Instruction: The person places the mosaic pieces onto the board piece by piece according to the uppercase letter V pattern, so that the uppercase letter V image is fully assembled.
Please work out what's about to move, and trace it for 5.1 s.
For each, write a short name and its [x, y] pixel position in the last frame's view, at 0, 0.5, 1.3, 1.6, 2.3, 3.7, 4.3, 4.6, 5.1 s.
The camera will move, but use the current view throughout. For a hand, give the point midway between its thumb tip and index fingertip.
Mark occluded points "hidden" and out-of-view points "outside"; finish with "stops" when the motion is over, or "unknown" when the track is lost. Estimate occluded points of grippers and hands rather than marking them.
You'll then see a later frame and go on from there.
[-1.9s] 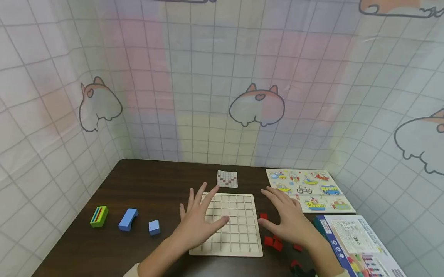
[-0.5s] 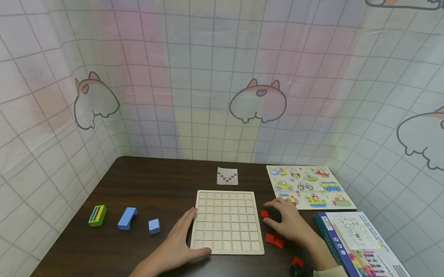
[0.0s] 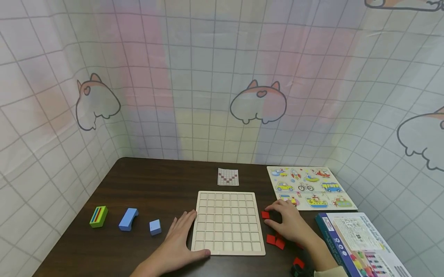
red square mosaic tile: [266, 215] [265, 215] [262, 214] [255, 215] [241, 223] [229, 234] stops
right hand: [262, 213] [263, 214] [259, 213] [253, 214] [240, 221] [228, 230] [228, 232] [228, 232] [232, 230]

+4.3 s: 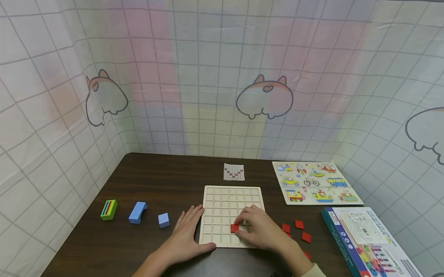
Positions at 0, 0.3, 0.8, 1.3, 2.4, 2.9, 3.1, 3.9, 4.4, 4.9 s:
red square mosaic tile: [277, 233] [277, 233] [277, 233] [277, 233] [277, 233] [277, 233] [277, 233] [276, 229] [274, 227] [267, 223]
right hand: [235, 225] [235, 226] [239, 223] [249, 218] [272, 219] [272, 226] [272, 228] [270, 225] [270, 223] [263, 221]

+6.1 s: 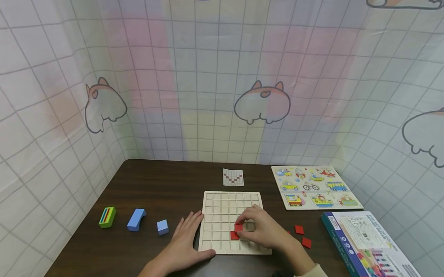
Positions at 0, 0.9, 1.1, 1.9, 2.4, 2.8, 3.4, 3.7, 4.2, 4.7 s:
red square mosaic tile: [239, 228] [227, 227] stops
right hand: [236, 226] [225, 224] [224, 224] [225, 223] [232, 225] [239, 226] [252, 225] [259, 225] [270, 226] [276, 225]

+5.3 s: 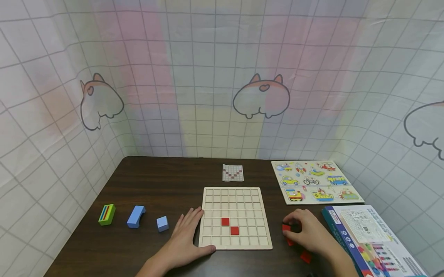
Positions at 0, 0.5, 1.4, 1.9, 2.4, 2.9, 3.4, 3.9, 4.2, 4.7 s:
red square mosaic tile: [286, 228] [285, 226] [272, 218] [258, 214] [244, 213] [229, 213] [220, 212] stops
right hand: [279, 223] [278, 223] [266, 215] [254, 212] [240, 212] [226, 212] [217, 211] stops

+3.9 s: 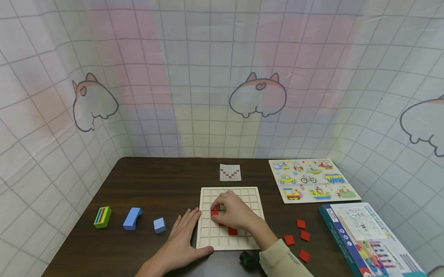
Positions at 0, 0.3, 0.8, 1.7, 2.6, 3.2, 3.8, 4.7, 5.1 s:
right hand: [211, 211] [211, 211] [213, 211] [230, 217] [246, 223] [258, 224] [267, 230] [282, 238] [282, 237]

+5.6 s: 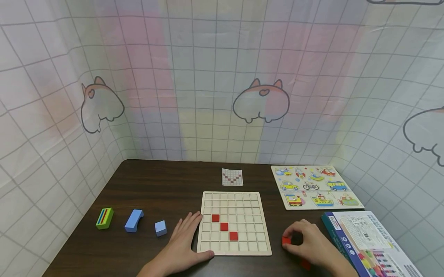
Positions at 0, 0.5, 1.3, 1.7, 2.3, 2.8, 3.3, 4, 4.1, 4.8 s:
red square mosaic tile: [287, 241] [282, 238] [268, 227] [258, 223] [245, 218] [232, 214] [223, 213] [212, 210] [210, 210] [207, 209]
right hand: [280, 238] [275, 234] [262, 223] [252, 221] [241, 216] [229, 213] [220, 211] [209, 208] [208, 207] [204, 207]

